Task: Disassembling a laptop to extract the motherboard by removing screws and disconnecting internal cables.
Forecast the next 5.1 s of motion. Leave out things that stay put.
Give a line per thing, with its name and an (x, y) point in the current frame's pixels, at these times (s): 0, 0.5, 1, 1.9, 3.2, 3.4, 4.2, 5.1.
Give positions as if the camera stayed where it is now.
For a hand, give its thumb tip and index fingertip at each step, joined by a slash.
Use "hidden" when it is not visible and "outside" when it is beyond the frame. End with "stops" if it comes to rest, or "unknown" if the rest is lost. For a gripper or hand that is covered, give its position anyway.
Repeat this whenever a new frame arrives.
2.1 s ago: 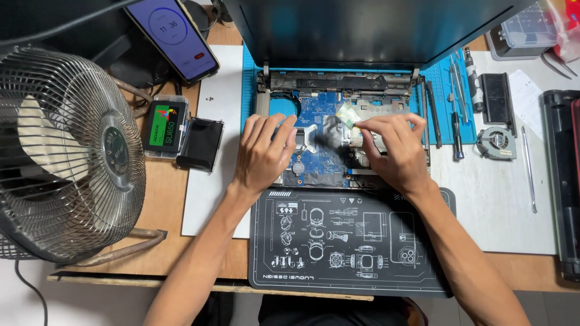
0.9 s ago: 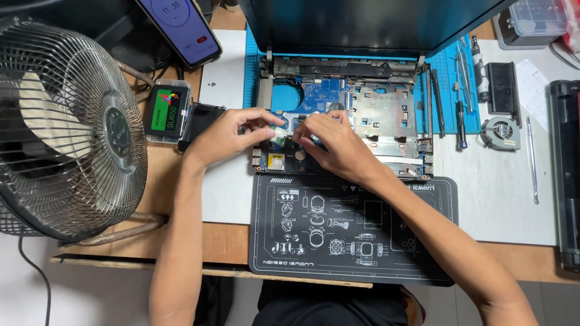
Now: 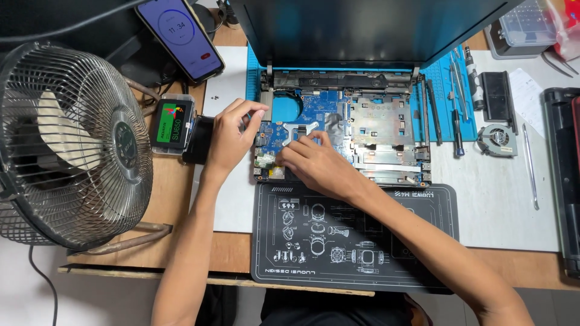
white flat ribbon cable with blue tip: (388, 168) (388, 168) (385, 158) (381, 155) stops
left hand: (262, 111)/(270, 110) (307, 140)/(314, 135) (338, 175)/(343, 166) (337, 181)/(352, 163) (343, 180)/(353, 162) (343, 179)/(352, 162) stops
right hand: (285, 162)/(286, 163) (384, 132)/(383, 129) (357, 169)/(360, 155) (360, 168)/(361, 162) stops

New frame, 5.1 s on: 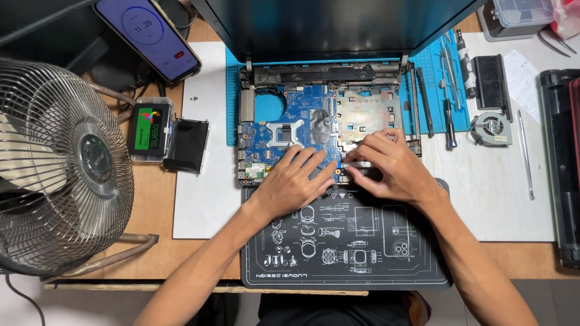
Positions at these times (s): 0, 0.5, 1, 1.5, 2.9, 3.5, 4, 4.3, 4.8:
right hand: (347, 168)/(349, 162) (348, 169)/(350, 162) (348, 169)/(349, 163) (348, 170)/(348, 163) (348, 168)/(348, 163) (349, 170)/(353, 169) (349, 174)/(354, 176) stops

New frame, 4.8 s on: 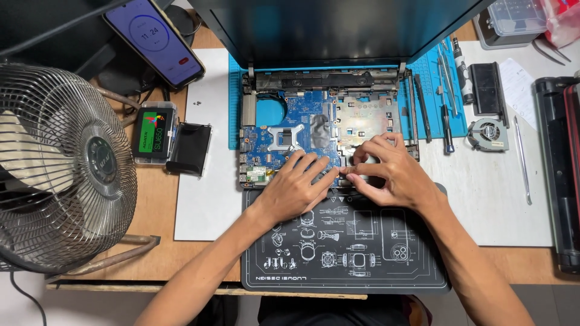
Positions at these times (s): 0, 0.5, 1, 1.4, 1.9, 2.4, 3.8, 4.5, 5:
left hand: (329, 184)/(336, 171) (335, 189)/(337, 170) (337, 191)/(335, 170) (339, 194)/(334, 171) (347, 199)/(346, 181) (341, 189)/(344, 184) (332, 180)/(349, 182) (334, 191)/(341, 181) (325, 183)/(340, 176)
right hand: (350, 177)/(357, 180) (349, 176)/(352, 176) (346, 176)/(349, 175) (345, 174)/(348, 174) (413, 157)/(402, 150) (412, 196)/(412, 190) (371, 201)/(363, 191) (366, 199)/(357, 190) (360, 199)/(353, 189)

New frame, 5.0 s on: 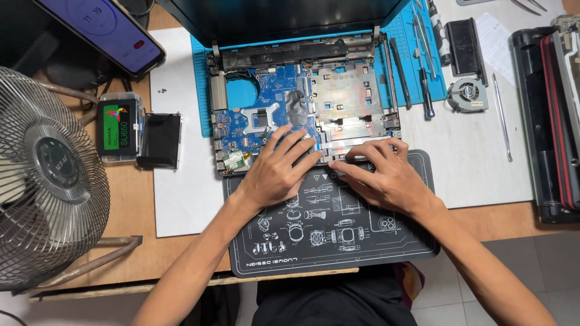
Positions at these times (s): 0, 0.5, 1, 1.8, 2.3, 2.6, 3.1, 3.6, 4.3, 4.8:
thin black wire: hidden (306, 152) (302, 146) stops
left hand: (307, 164)/(321, 154) (295, 149)/(305, 141) (292, 143)/(291, 141) (282, 143)/(282, 143) (288, 140)/(290, 136) (288, 143)/(299, 136) (294, 143)/(306, 142) (294, 145)/(305, 146) (294, 145)/(310, 145) (291, 149)/(306, 142)
right hand: (344, 175)/(335, 166) (339, 178)/(327, 168) (335, 178)/(324, 167) (333, 179)/(326, 169) (332, 180)/(324, 168) (331, 180)/(323, 169) (332, 179)/(324, 169) (329, 180)/(322, 167) (317, 187)/(317, 172) (309, 181)/(310, 165)

